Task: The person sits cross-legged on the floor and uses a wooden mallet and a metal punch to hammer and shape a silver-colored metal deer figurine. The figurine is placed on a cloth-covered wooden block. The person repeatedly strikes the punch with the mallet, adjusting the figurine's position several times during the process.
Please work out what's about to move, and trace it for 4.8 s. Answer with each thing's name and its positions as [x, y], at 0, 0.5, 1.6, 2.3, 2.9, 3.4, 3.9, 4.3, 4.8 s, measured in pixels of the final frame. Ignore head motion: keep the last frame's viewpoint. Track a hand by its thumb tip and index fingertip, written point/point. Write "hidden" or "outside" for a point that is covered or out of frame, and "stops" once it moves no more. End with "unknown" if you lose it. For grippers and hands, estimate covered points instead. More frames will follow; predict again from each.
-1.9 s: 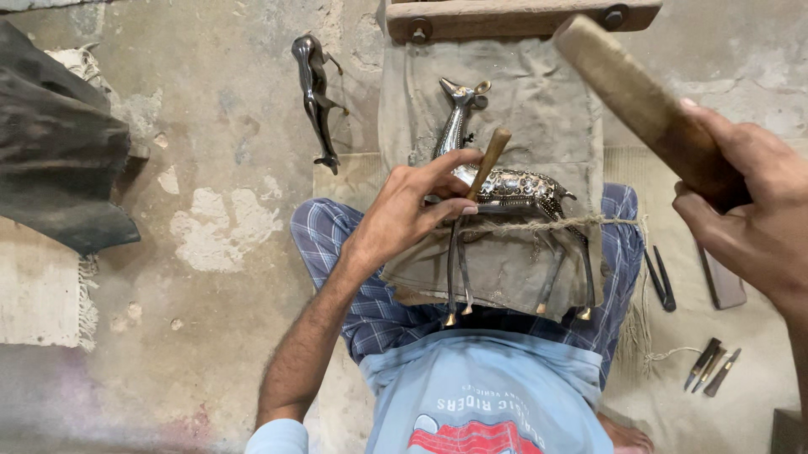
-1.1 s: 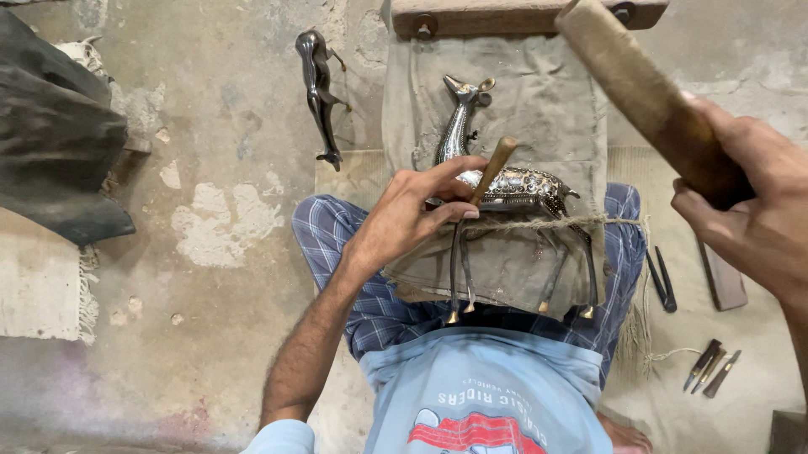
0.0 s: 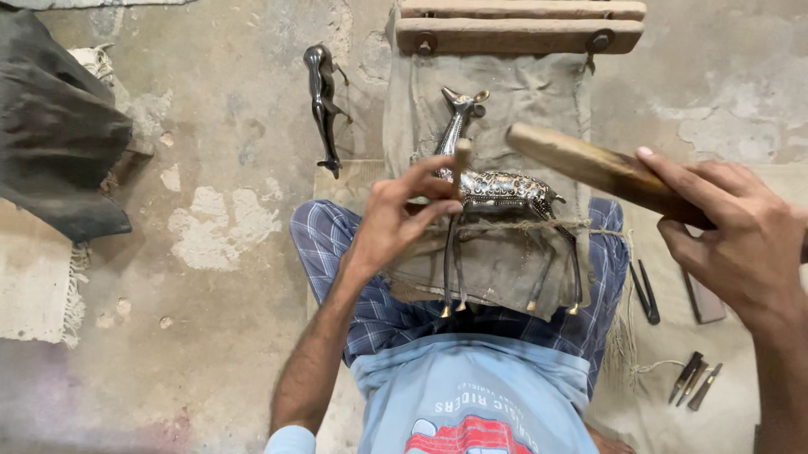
wooden mallet: [612, 173] [685, 303] [653, 371] stops
brass-colored metal punch: [460, 166] [367, 161] [432, 220] [416, 226] [430, 174] [344, 165] [432, 253] [384, 245] [464, 320]
engraved silver deer figurine: [501, 192] [501, 192] [501, 192] [494, 195] [562, 146] [477, 241] [501, 165] [506, 158] [506, 158]
twine rope: [521, 226] [521, 226] [513, 236] [499, 372] [499, 372] [499, 372] [499, 372] [499, 372] [496, 325]
left hand: [454, 208]/[455, 160] [379, 184]/[376, 168] [437, 245]/[431, 226] [425, 241]/[423, 234] [445, 186]/[464, 177] [375, 181]/[394, 182] [455, 261]/[439, 250] [401, 257]/[402, 249] [470, 330]/[481, 305]
right hand: [672, 219]/[654, 157] [666, 287]/[689, 258] [588, 174]/[576, 147] [587, 256]/[569, 248] [714, 239]/[699, 209] [637, 329]/[564, 323] [620, 95]/[580, 97] [582, 219]/[550, 215] [498, 339]/[486, 323]

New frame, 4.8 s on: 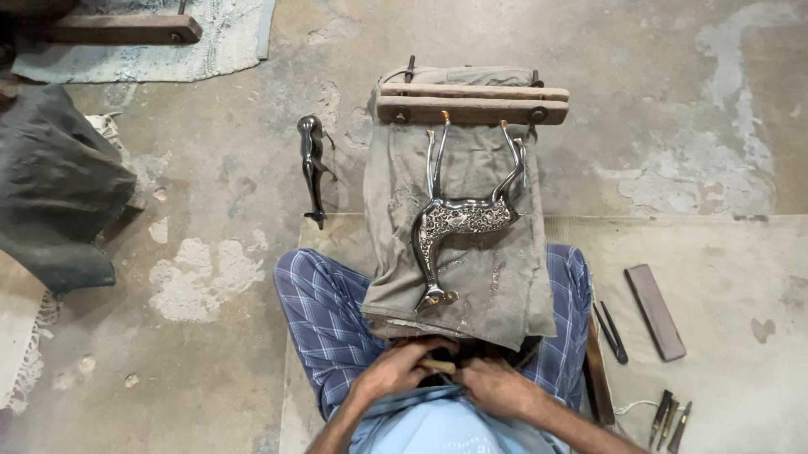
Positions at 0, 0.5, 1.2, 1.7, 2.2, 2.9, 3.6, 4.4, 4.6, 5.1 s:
wooden mallet: [597, 372] [597, 372] [597, 372] [597, 372] [597, 372] [597, 372] [598, 361] [659, 290] [597, 264] [545, 253]
brass-colored metal punch: [436, 366] [424, 364] [369, 211] [324, 227] [347, 248] [365, 201] [326, 206] [478, 198] [484, 204] [489, 223]
twine rope: [465, 370] [459, 379] [502, 183] [480, 193] [479, 203] [485, 157] [468, 171] stops
left hand: [441, 374]/[451, 350] [419, 365]/[426, 359] [390, 208]/[381, 205] [356, 231]/[351, 226] [373, 260]/[362, 253] [377, 192]/[378, 181] [329, 206]/[337, 201] [465, 224]/[477, 183] [466, 229]/[483, 191] [464, 232]/[487, 211]
right hand: [468, 392]/[457, 379] [473, 397]/[461, 374] [648, 176]/[638, 189] [597, 212]/[590, 215] [577, 233]/[575, 240] [594, 194]/[601, 203] [604, 333]/[616, 316] [618, 321]/[634, 300] [608, 306]/[632, 282] [582, 274]/[617, 261]

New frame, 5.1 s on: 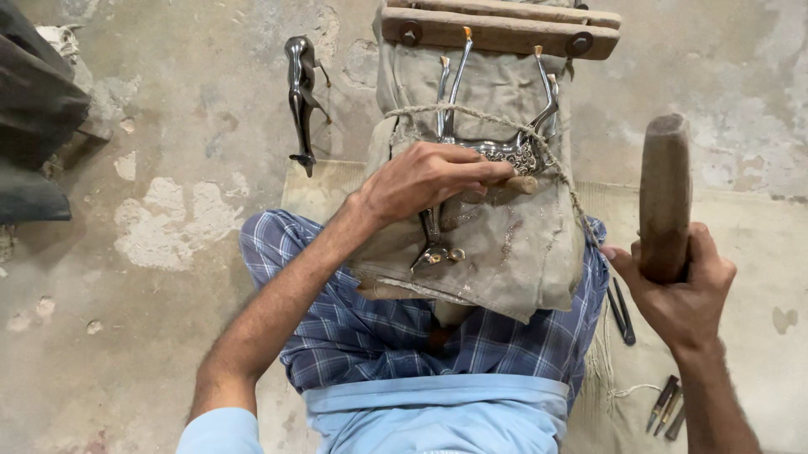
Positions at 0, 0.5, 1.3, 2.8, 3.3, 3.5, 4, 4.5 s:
wooden mallet: [665, 208] [595, 226] [618, 212] [612, 171] [611, 154] [596, 158] [581, 163] [578, 161]
brass-colored metal punch: [513, 184] [502, 194] [511, 184] [502, 154] [493, 147] [486, 147] [479, 155] [476, 151]
left hand: [482, 193]/[513, 169] [475, 185]/[513, 177] [477, 189]/[510, 168] [476, 180]/[498, 142] [470, 176]/[489, 131] [469, 178]/[478, 130] stops
right hand: [610, 252]/[653, 240] [627, 240]/[646, 218] [642, 226]/[672, 190] [667, 208]/[673, 155] [665, 200]/[674, 132] [668, 215]/[659, 138] [669, 209]/[642, 139] [666, 210]/[637, 137]

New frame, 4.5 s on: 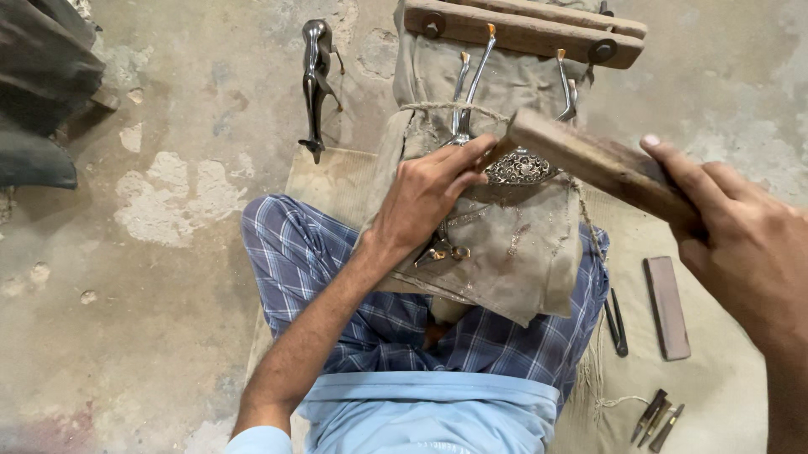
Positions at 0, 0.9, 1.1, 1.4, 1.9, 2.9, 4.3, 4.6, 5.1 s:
wooden mallet: [609, 169] [657, 131] [628, 151] [644, 142] [644, 130] [628, 101] [595, 148] [595, 140] [589, 143]
brass-colored metal punch: [496, 153] [494, 152] [495, 154] [493, 153] [485, 152] [476, 145] [475, 150] stops
left hand: [484, 179]/[497, 135] [476, 177]/[486, 137] [476, 181]/[492, 138] [476, 178]/[487, 138] [475, 179]/[479, 134] [469, 176]/[470, 129] [467, 181]/[469, 132] stops
right hand: [683, 225]/[661, 150] [668, 197]/[705, 112] [669, 198]/[685, 120] [678, 189]/[698, 110] [674, 194]/[699, 104] [670, 179]/[687, 78] [673, 192]/[637, 121] [667, 197]/[650, 112] [662, 200]/[640, 115]

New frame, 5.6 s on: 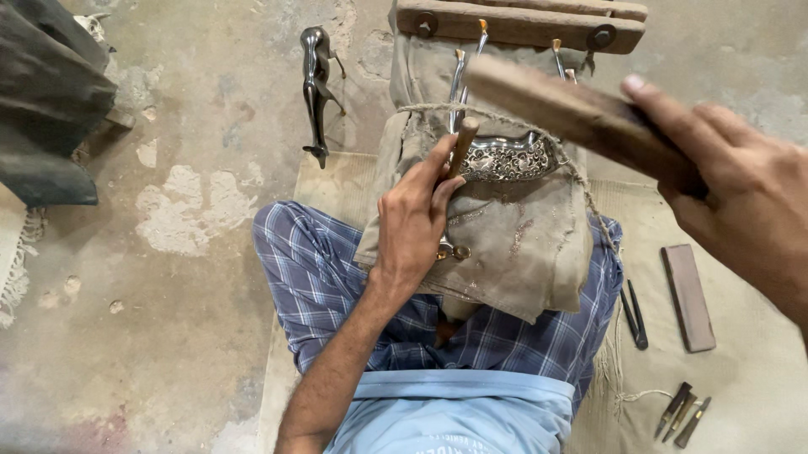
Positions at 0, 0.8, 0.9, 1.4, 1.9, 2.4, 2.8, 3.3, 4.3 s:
wooden mallet: [587, 121] [587, 79] [569, 135] [565, 135] [570, 109] [566, 118] [585, 99] [574, 99] [569, 119]
left hand: [456, 182]/[450, 132] [458, 184]/[448, 137] [459, 185]/[448, 136] [460, 188]/[447, 137] [460, 188]/[449, 140] [457, 188]/[443, 140] [459, 189]/[447, 140] [455, 194]/[444, 145] [455, 200]/[445, 150]
right hand: [664, 174]/[637, 89] [654, 157]/[649, 58] [656, 173]/[606, 104] [650, 165]/[599, 107] [664, 154]/[629, 72] [657, 153]/[618, 78] [659, 156]/[633, 63] [645, 165]/[629, 79] [644, 171]/[617, 94]

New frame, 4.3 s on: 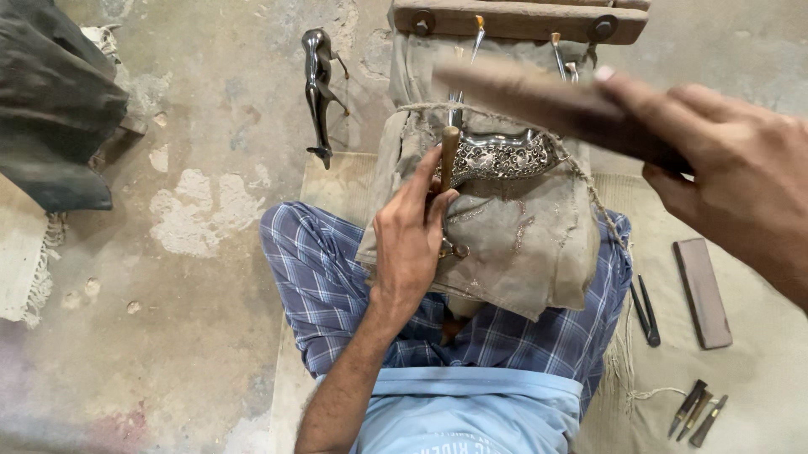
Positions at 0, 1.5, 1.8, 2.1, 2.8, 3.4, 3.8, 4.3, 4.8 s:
wooden mallet: [566, 111] [548, 132] [549, 130] [546, 108] [550, 140] [560, 134] [559, 84] [559, 86] [562, 94]
left hand: [452, 197]/[440, 147] [453, 200]/[437, 151] [452, 201]/[437, 153] [453, 204]/[436, 155] [455, 206]/[439, 159] [449, 207]/[437, 156] [455, 211]/[435, 157] stops
right hand: [647, 163]/[614, 83] [638, 159]/[586, 99] [637, 160]/[590, 100] [636, 157]/[595, 79] [642, 163]/[582, 108] [651, 162]/[591, 101] [639, 142]/[609, 57] [640, 141]/[603, 58] [645, 135]/[598, 61]

